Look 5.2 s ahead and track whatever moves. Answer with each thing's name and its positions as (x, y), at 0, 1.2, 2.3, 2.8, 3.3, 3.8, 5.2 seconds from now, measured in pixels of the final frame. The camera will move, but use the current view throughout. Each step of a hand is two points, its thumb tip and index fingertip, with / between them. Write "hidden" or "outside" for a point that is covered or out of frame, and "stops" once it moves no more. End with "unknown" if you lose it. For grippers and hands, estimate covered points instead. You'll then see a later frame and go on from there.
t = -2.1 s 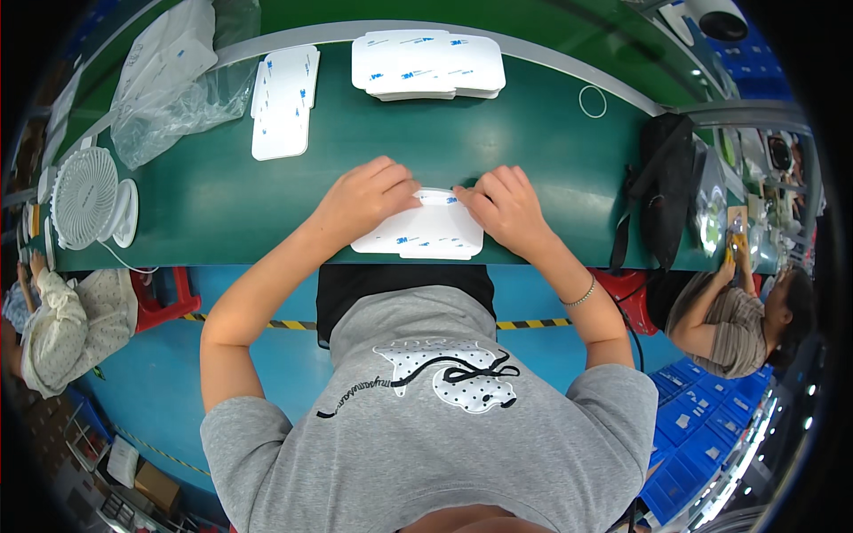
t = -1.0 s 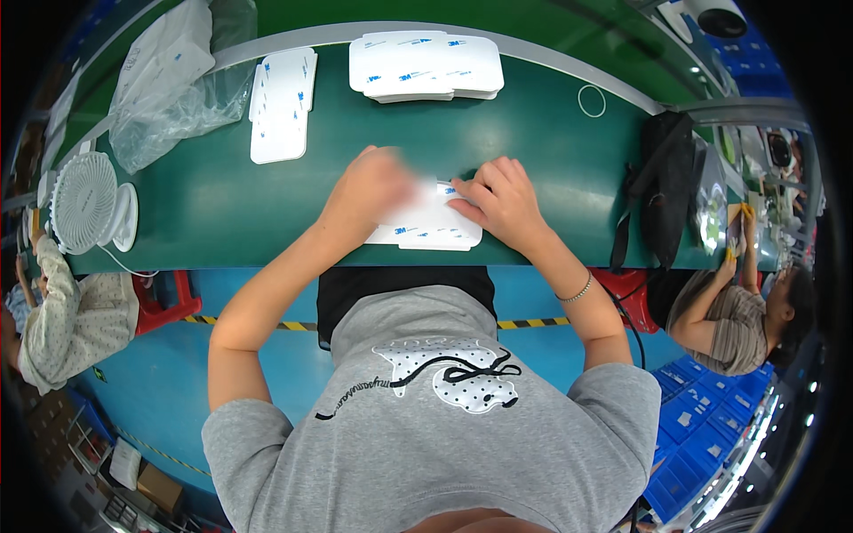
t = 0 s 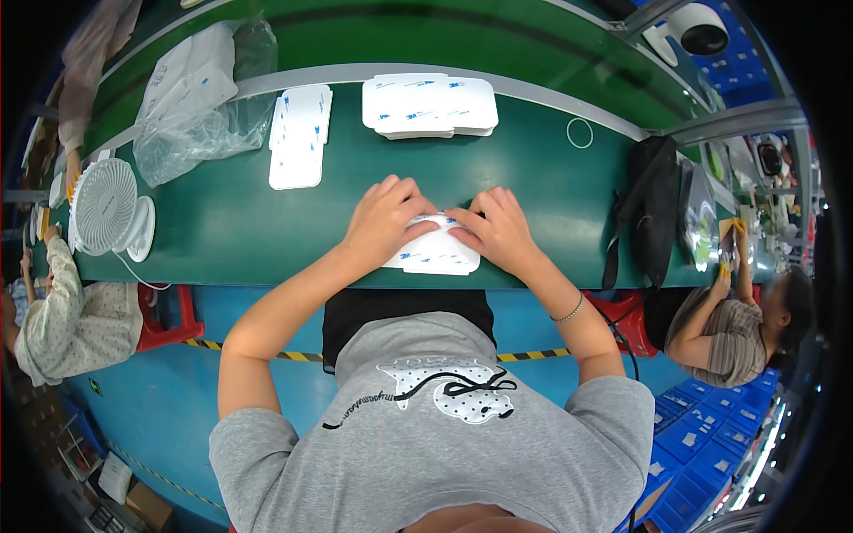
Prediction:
left hand: (432, 228)/(431, 212) (419, 230)/(414, 216) (450, 228)/(448, 213) (444, 227)/(445, 213) (443, 225)/(444, 209) (425, 280)/(445, 192) (423, 265)/(434, 207)
right hand: (455, 231)/(449, 212) (452, 234)/(462, 220) (460, 225)/(468, 209) (457, 228)/(464, 214) (459, 226)/(464, 209) (463, 208)/(463, 204) (455, 270)/(451, 205)

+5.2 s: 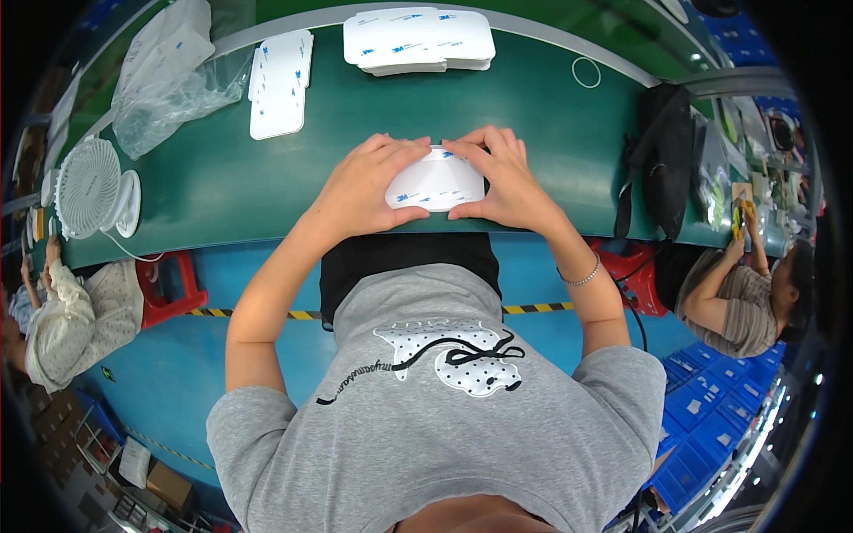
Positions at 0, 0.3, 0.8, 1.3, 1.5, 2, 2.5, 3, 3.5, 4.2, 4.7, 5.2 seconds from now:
bunch of white adhesive sheets with blue print: (426, 179) (427, 178) (427, 178) (418, 118) (415, 131) (408, 115) (428, 128) (431, 125) (440, 99) (336, 166) (280, 82) (286, 84)
left hand: (419, 211)/(428, 148) (419, 211)/(428, 152) (417, 214)/(425, 163) (410, 163)/(310, 98) (420, 164)/(390, 120) (399, 151)/(393, 142) (409, 166)/(409, 162) (412, 159)/(407, 153) (416, 176)/(412, 161) (336, 163)/(335, 153) (252, 86)/(249, 88) (266, 87)/(255, 86)
right hand: (454, 216)/(447, 146) (451, 215)/(444, 149) (458, 215)/(451, 139) (488, 129)/(486, 126) (494, 137)/(494, 129) (488, 140)/(492, 119) (476, 153)/(475, 145) (476, 155)/(475, 147) (472, 134)/(466, 129) (381, 141)/(377, 133) (414, 55)/(406, 22) (446, 61)/(439, 40)

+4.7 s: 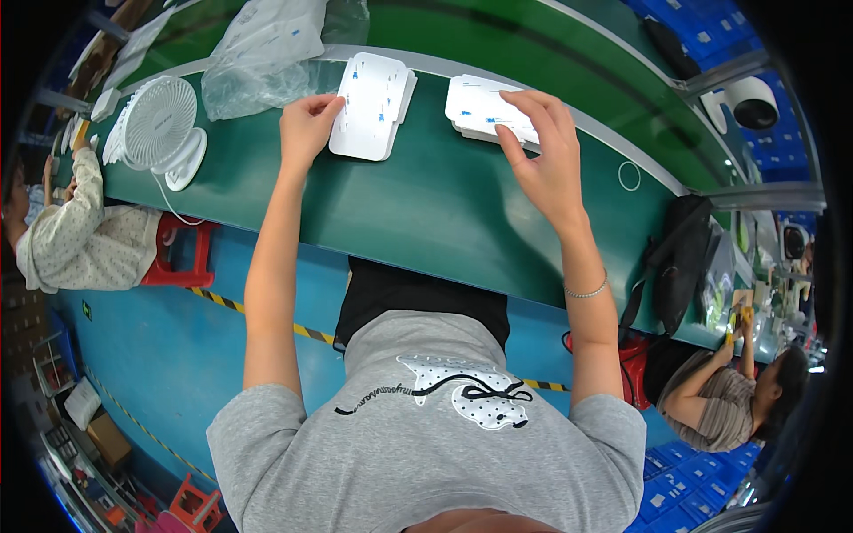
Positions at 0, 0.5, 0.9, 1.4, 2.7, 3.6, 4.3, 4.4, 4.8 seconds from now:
bunch of white adhesive sheets with blue print: (372, 107) (378, 111) (383, 108) (385, 104) (397, 106) stops
bunch of white adhesive sheets with blue print: (498, 107) (498, 107) (498, 107) (498, 107) (509, 112) (512, 108) (520, 190) (510, 202) (502, 213)
left hand: (339, 99)/(334, 100) (351, 106)/(341, 101) (407, 110)/(353, 80) (410, 104)/(374, 84) (483, 131)/(497, 71) (483, 128)/(496, 66) (452, 186)/(451, 136) (443, 197)/(451, 166) (442, 207)/(451, 175)
right hand: (501, 127)/(505, 97) (521, 140)/(522, 120) (515, 141)/(515, 126) (513, 143)/(512, 129) (525, 154)/(563, 105) (527, 151)/(564, 104) (555, 210)/(565, 204) (550, 219)/(559, 216) (535, 233)/(540, 223)

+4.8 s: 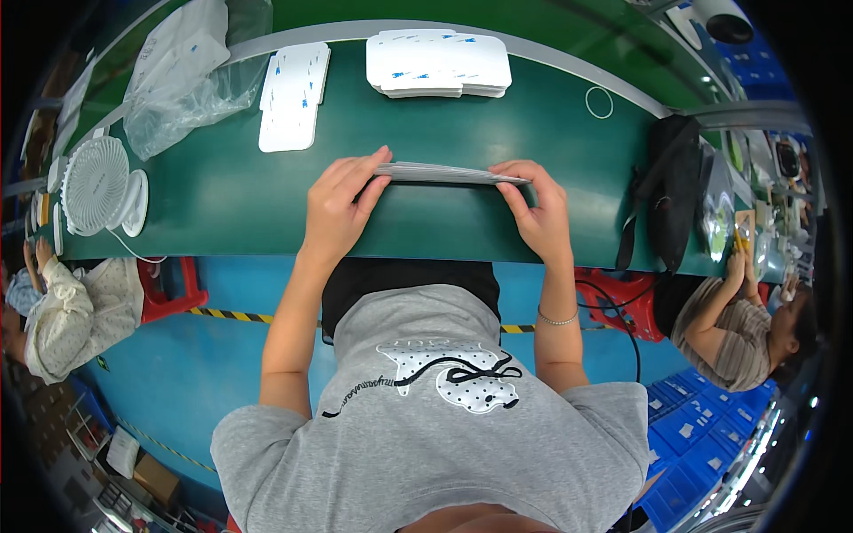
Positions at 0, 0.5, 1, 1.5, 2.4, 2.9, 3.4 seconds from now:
bunch of white adhesive sheets with blue print: (449, 173) (452, 181) (451, 181) (446, 174) (448, 182) (448, 199) (449, 203)
left hand: (388, 178)/(386, 143) (392, 185)/(391, 154) (397, 181)/(395, 159) (395, 180)/(392, 157) (403, 163)/(399, 148) (422, 164)/(421, 158) (424, 168)/(424, 162)
right hand: (498, 183)/(502, 172) (499, 188)/(504, 175) (497, 191)/(502, 179) (493, 189)/(497, 162) (482, 169)/(484, 156) (463, 169)/(466, 162) (452, 168)/(451, 163)

